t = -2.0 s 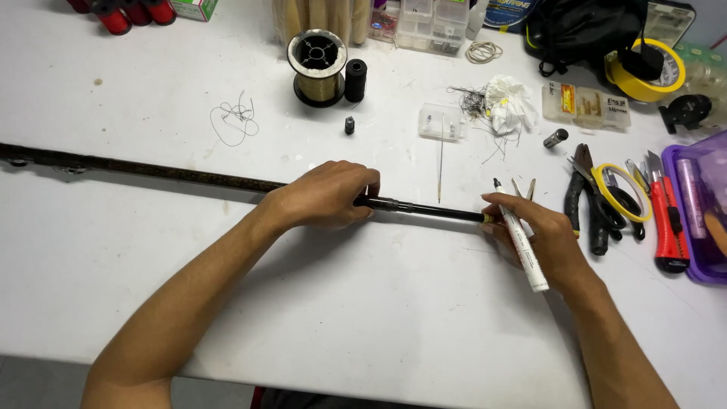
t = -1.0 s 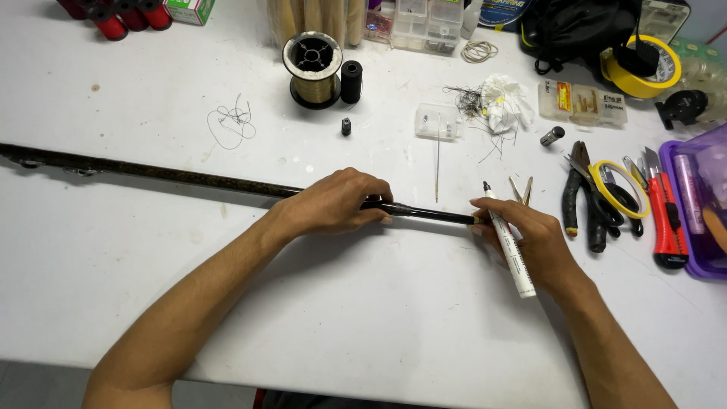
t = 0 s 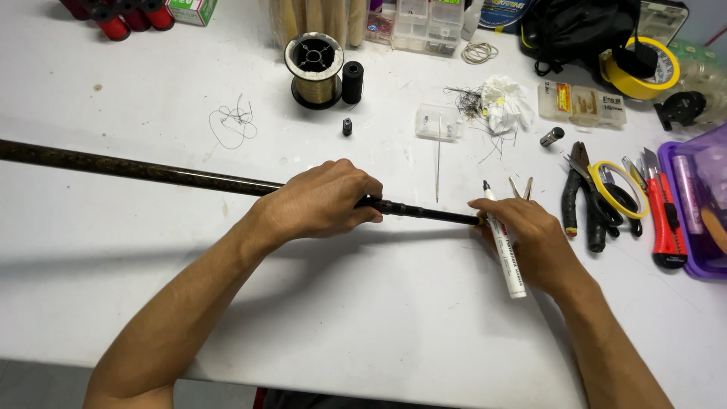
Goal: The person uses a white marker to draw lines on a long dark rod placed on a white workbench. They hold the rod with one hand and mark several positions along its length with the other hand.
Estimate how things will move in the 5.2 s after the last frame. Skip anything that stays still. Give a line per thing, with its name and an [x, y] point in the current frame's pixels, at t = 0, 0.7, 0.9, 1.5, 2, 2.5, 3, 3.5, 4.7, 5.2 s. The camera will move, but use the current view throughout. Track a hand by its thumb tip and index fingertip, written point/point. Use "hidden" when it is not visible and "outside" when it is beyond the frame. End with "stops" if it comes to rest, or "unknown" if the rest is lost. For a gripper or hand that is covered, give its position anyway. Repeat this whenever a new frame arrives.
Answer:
long dark telescopic fishing rod: [261, 187] [256, 185] [251, 180] [246, 181] [247, 180] [262, 186] [265, 186] [280, 184] [272, 170] [270, 172]
white Snowman marker: [503, 242] [506, 243] [507, 245] [507, 244] [502, 243] [462, 244] [445, 241] [513, 243] [545, 206] [555, 200]
left hand: [370, 215]/[371, 210] [371, 217]/[374, 208] [367, 213]/[373, 208] [365, 212]/[371, 207] [355, 211]/[362, 201] [370, 220]/[377, 207] [370, 219]/[384, 206] [410, 226]/[410, 184] [443, 197]/[443, 201] [440, 203]/[442, 202]
right hand: [480, 228]/[471, 202] [480, 232]/[472, 204] [477, 232]/[471, 204] [479, 230]/[472, 203] [477, 228]/[470, 202] [441, 227]/[433, 203] [424, 223]/[415, 200] [488, 226]/[485, 203] [501, 174]/[488, 166] [504, 182]/[498, 183]

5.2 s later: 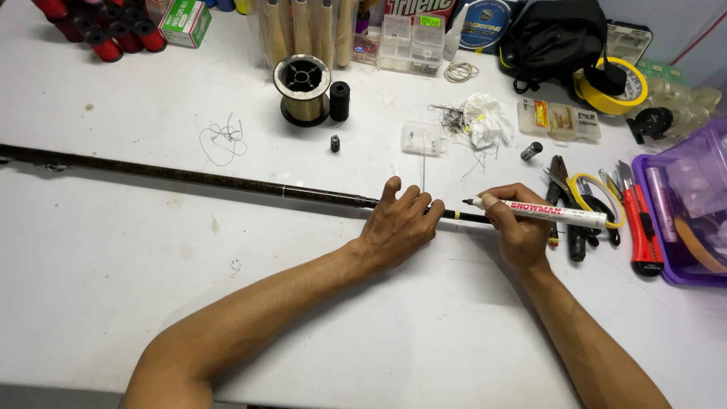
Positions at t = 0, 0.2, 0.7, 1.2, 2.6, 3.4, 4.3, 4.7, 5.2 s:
white Snowman marker: [536, 211] [536, 213] [527, 213] [527, 218] [527, 211] [524, 213] [523, 214] [521, 216] [518, 216]
right hand: [487, 195]/[482, 196] [488, 193]/[483, 192] [478, 203]/[473, 199] [479, 202]/[474, 199] [480, 202]/[476, 199] [475, 205]/[471, 203] [476, 206]/[470, 207] [474, 206]/[469, 210] [470, 209]/[467, 215]

